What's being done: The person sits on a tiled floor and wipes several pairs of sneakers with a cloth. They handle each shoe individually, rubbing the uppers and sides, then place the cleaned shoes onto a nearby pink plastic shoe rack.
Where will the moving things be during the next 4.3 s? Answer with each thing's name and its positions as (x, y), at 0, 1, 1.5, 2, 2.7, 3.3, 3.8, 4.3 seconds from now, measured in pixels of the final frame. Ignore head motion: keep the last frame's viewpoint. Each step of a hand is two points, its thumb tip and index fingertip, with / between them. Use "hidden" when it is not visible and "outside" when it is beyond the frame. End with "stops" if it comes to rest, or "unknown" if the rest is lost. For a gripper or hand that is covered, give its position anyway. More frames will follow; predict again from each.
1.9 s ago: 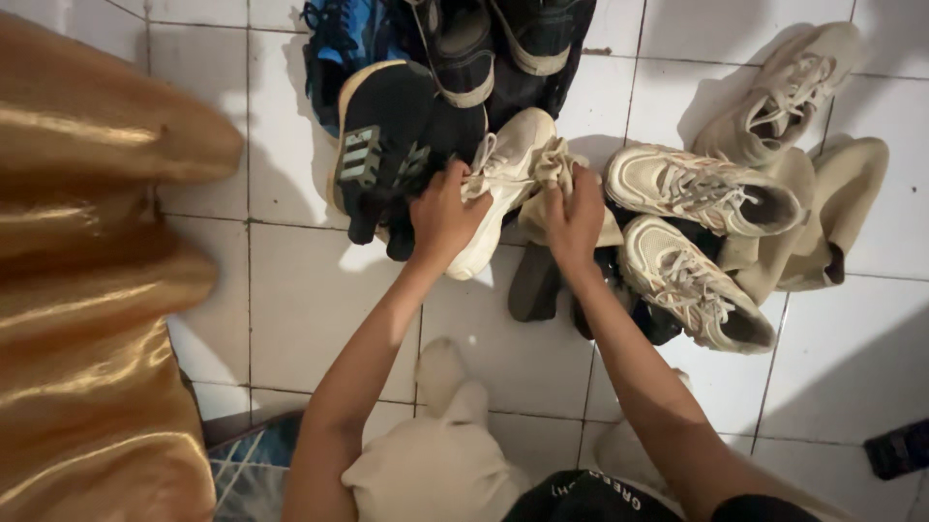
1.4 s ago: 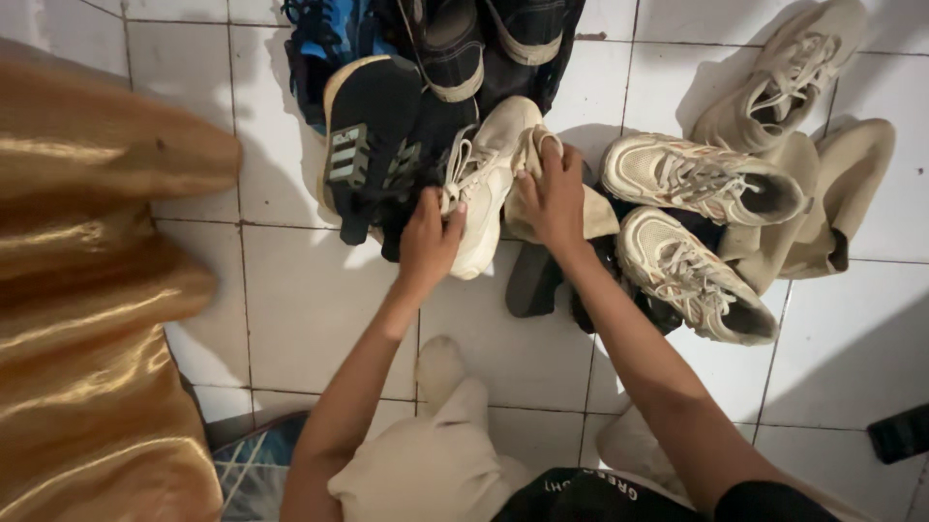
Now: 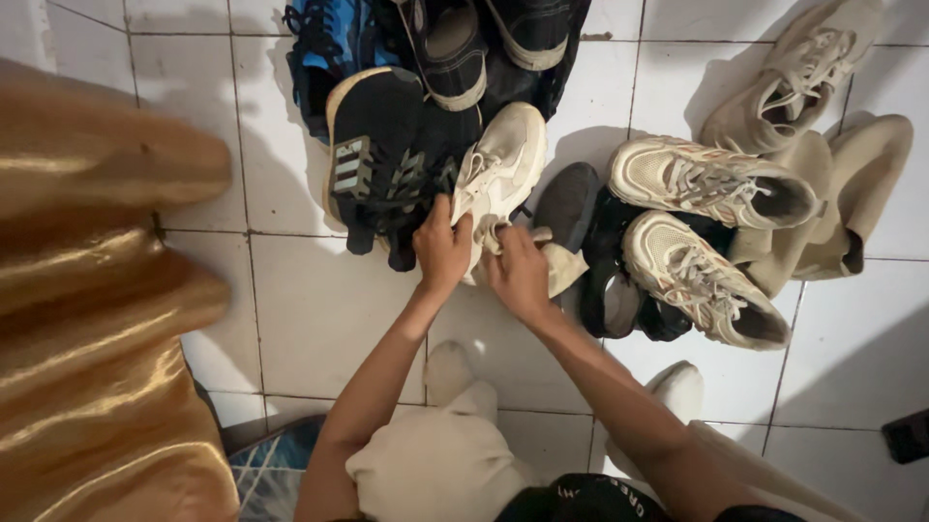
beige wiping cloth: (540, 258) (537, 220) (529, 232) (527, 230) (535, 214) (524, 163) (517, 150) (525, 224)
right hand: (488, 251)/(495, 234) (517, 189)/(532, 173) (512, 202)/(515, 189) (519, 185)/(535, 167) (520, 193)/(524, 170) (516, 103)/(519, 85) (522, 122)/(524, 97) (522, 219)/(522, 195)

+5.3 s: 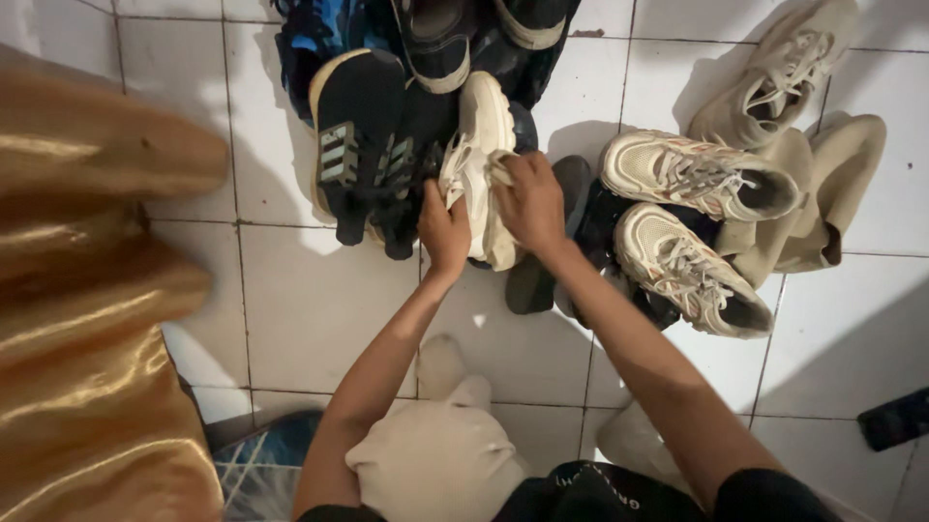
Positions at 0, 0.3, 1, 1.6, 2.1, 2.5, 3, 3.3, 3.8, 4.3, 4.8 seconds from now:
white lace-up sneaker: (476, 167) (479, 163) (477, 157) (480, 159) (486, 154) (497, 163) (497, 166) (473, 188) (574, 245) (521, 211) (494, 183)
beige wiping cloth: (502, 218) (505, 248) (499, 229) (501, 225) (501, 251) (532, 227) (532, 236) (546, 259) (675, 236) (638, 180) (587, 231)
left hand: (458, 191)/(447, 187) (456, 194)/(440, 184) (457, 189)/(446, 182) (461, 188)/(450, 186) (462, 184)/(454, 184) (488, 192)/(474, 187) (495, 193)/(479, 186) (498, 206)/(482, 197) (567, 271)/(553, 195) (524, 209)/(494, 169) (484, 174)/(458, 158)
right hand: (497, 185)/(501, 162) (506, 250)/(505, 221) (499, 200)/(496, 175) (497, 220)/(491, 192) (492, 251)/(489, 223) (527, 190)/(531, 161) (492, 268)/(532, 220) (542, 229)/(542, 195) (610, 198)/(590, 187) (624, 98)/(623, 94) (510, 211)/(515, 177)

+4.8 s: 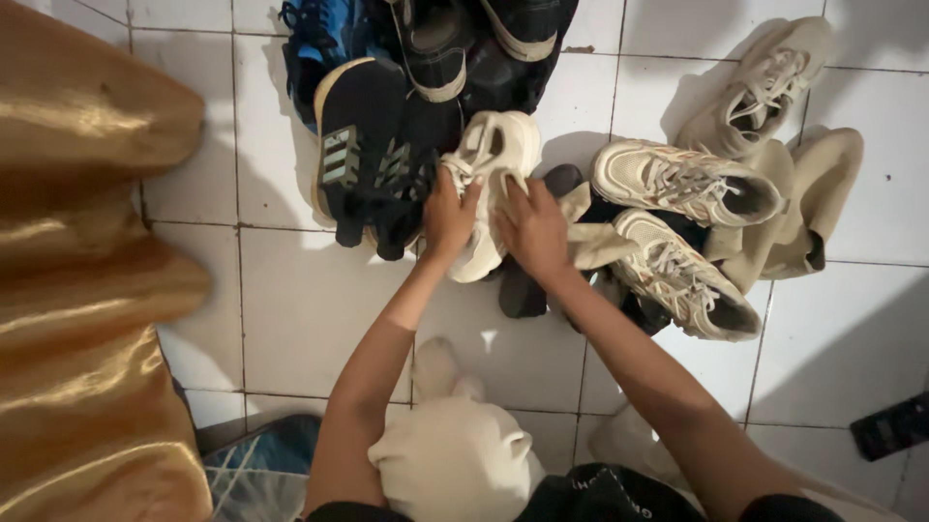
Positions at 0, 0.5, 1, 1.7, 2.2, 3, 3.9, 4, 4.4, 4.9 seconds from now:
beige wiping cloth: (578, 232) (573, 252) (576, 242) (528, 238) (571, 252) (521, 227) (530, 270) (525, 258) (545, 285) (545, 290)
left hand: (480, 180)/(455, 165) (484, 188)/(455, 176) (493, 183)/(469, 170) (490, 181)/(474, 172) (484, 179)/(474, 175) (484, 185)/(457, 166) (476, 185)/(471, 189) (474, 182)/(471, 194) (462, 179)/(455, 170) (461, 180)/(454, 176)
right hand: (505, 213)/(509, 180) (502, 255)/(491, 234) (508, 224)/(498, 202) (524, 206)/(517, 181) (504, 234)/(490, 219) (517, 187)/(519, 156) (512, 238)/(522, 217) (513, 218)/(523, 195) (498, 268)/(504, 257) (508, 247)/(514, 248)

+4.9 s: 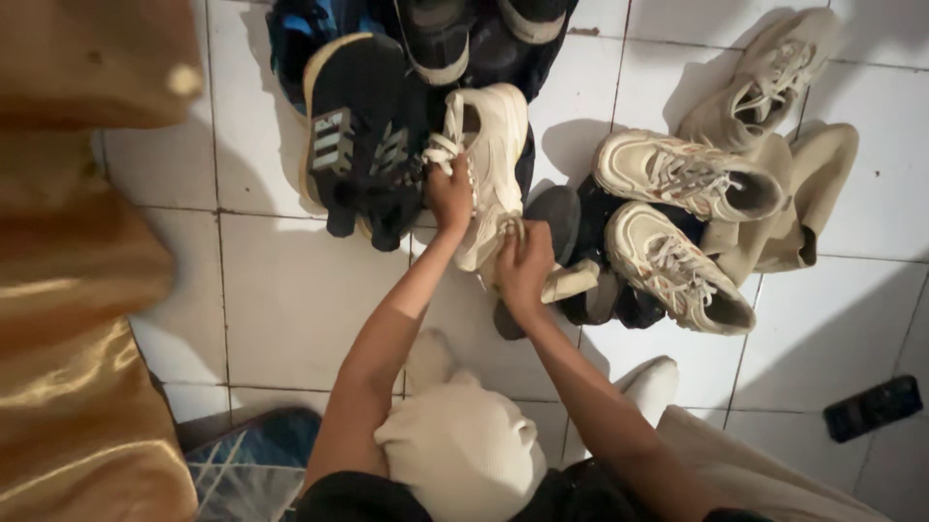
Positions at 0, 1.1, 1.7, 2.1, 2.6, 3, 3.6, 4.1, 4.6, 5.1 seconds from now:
white lace-up sneaker: (486, 171) (486, 170) (488, 164) (487, 169) (497, 160) (480, 206) (564, 286) (590, 280) (598, 296) (571, 300)
beige wiping cloth: (549, 276) (554, 225) (550, 227) (546, 254) (547, 254) (568, 246) (622, 330) (628, 359) (653, 367) (631, 349)
left hand: (460, 154)/(452, 149) (459, 153)/(453, 146) (503, 173)/(440, 141) (503, 178)/(433, 146) (506, 180)/(438, 136) (505, 174)/(459, 94) (586, 296)/(579, 243) (599, 289)/(585, 257) (622, 307)/(604, 284) (606, 310)/(601, 298)
right hand: (512, 229)/(517, 230) (514, 209)/(523, 202) (508, 224)/(517, 212) (488, 273)/(487, 259) (468, 279)/(456, 269) (572, 194)/(580, 173) (633, 286)/(635, 266) (657, 309)/(685, 296) (658, 312)/(662, 294) (621, 307)/(648, 276)

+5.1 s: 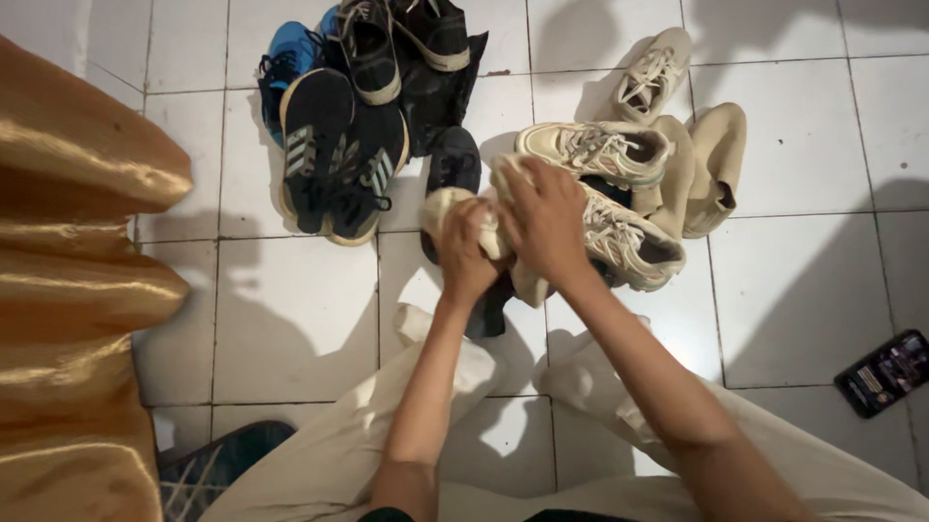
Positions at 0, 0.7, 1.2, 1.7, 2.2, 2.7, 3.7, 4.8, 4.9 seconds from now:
white lace-up sneaker: (472, 222) (467, 218) (468, 230) (508, 213) (603, 214) (600, 181) (605, 169) (583, 188) (584, 188)
beige wiping cloth: (523, 246) (537, 260) (541, 247) (584, 271) (659, 280) (654, 236) (640, 235) (623, 229) (624, 234)
left hand: (511, 238)/(486, 205) (513, 246)/(481, 200) (520, 266)/(503, 224) (550, 283)/(559, 238) (604, 290)/(610, 231) (624, 220)/(602, 188) (610, 187)/(604, 175) (582, 209)/(574, 198) (584, 209)/(577, 202)
right hand: (505, 212)/(509, 173) (504, 208)/(494, 197) (487, 196)/(486, 193) (586, 237)/(590, 217) (639, 294)/(686, 246) (654, 231)/(695, 196) (633, 246)/(668, 213) (623, 220)/(645, 199) (621, 235)/(650, 209)

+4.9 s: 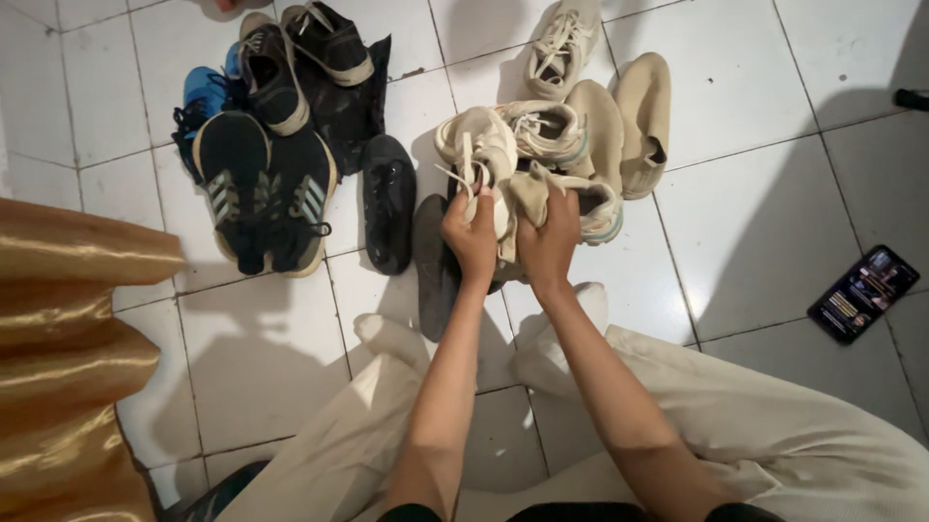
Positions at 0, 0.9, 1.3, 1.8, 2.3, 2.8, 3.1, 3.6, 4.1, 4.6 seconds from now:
white lace-up sneaker: (480, 170) (476, 166) (455, 178) (455, 194) (458, 178) (420, 189) (417, 194) (437, 202) (437, 197) (444, 200)
beige wiping cloth: (525, 206) (507, 221) (493, 225) (472, 234) (470, 259) (463, 230) (414, 144) (450, 193) (477, 228) (477, 249)
left hand: (484, 191)/(480, 184) (459, 178)/(462, 184) (450, 219)/(460, 226) (416, 240)/(428, 246) (455, 238)/(441, 243) (456, 236)/(448, 255) (453, 251)/(447, 256) (480, 239)/(463, 249) (470, 250)/(449, 249) (463, 207)/(422, 201)
right hand: (523, 208)/(543, 176) (497, 237)/(516, 207) (480, 180)/(485, 154) (478, 245)/(479, 210) (473, 272)/(471, 243) (457, 215)/(450, 185) (393, 141)/(393, 111) (441, 188)/(430, 168) (468, 222)/(471, 204) (482, 253)/(484, 232)

